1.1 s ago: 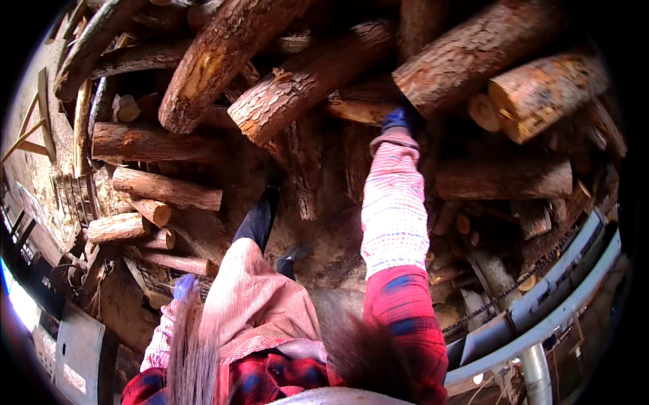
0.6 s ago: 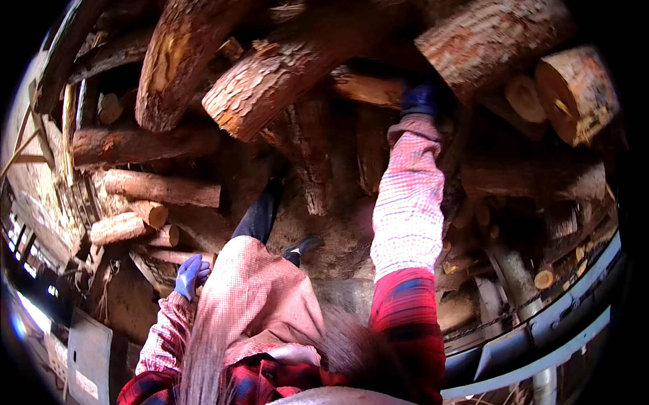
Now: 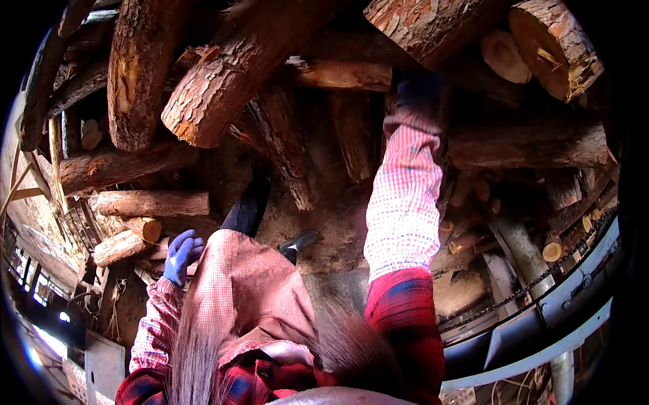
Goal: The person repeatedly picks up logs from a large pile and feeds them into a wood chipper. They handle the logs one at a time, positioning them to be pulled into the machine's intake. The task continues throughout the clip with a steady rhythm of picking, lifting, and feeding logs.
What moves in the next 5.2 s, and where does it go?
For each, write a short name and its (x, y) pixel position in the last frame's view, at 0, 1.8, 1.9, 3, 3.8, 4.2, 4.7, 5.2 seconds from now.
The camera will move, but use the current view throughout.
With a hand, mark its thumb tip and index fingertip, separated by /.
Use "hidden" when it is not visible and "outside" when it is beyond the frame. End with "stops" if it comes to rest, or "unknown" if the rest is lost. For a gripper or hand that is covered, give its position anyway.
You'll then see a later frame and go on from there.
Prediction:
log with pale stripped patches: (285, 147) (285, 147) (285, 147) (258, 233) (497, 396) (489, 388) outside hidden
thick rough log with orange scar: (142, 63) (142, 63) (142, 63) (142, 63) (142, 63) (142, 63) (142, 63) (153, 34)
left hand: (187, 239)/(191, 231) (235, 293)/(230, 283) (239, 291)/(234, 278) (233, 188)/(247, 160) (411, 384)/(421, 362) (268, 325)/(252, 306) (181, 180)/(186, 183) (125, 87)/(142, 92)
right hand: (431, 54)/(426, 40) (431, 389)/(466, 381) (416, 389)/(457, 375) (288, 246)/(273, 222) (476, 381)/(502, 381) (469, 374)/(488, 383) (260, 273)/(278, 221) (202, 8)/(180, 14)

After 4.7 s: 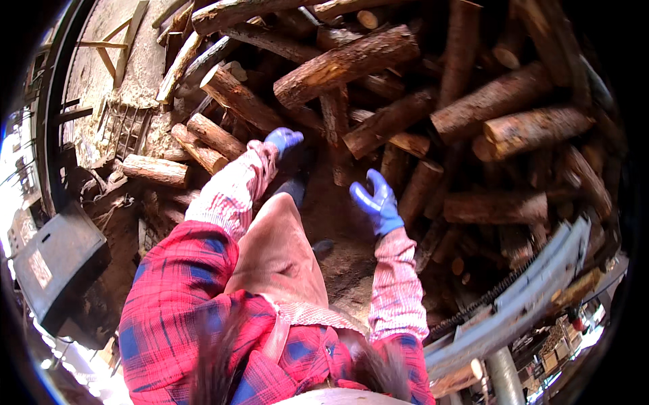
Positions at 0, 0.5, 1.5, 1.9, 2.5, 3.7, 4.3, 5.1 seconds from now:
thick rough log with orange scar: (346, 66) (351, 61) outside (470, 374) outside stops
thick log with peeled yellow side: (242, 98) (242, 98) (242, 98) (242, 98) (242, 98) (279, 235) (450, 370) (460, 370)
left hand: (302, 138)/(298, 143) (297, 66)/(298, 77) (475, 375)/(484, 360) (356, 284)/(353, 256) (224, 177)/(220, 176) (248, 250)/(265, 219) (445, 398)/(463, 392) (369, 315)/(365, 313)
right hand: (354, 190)/(371, 174) (373, 69)/(357, 60) (466, 396)/(477, 386) (478, 359)/(494, 362) (351, 286)/(370, 274) (293, 242)/(283, 239) (407, 383)/(437, 369) (462, 374)/(478, 366)

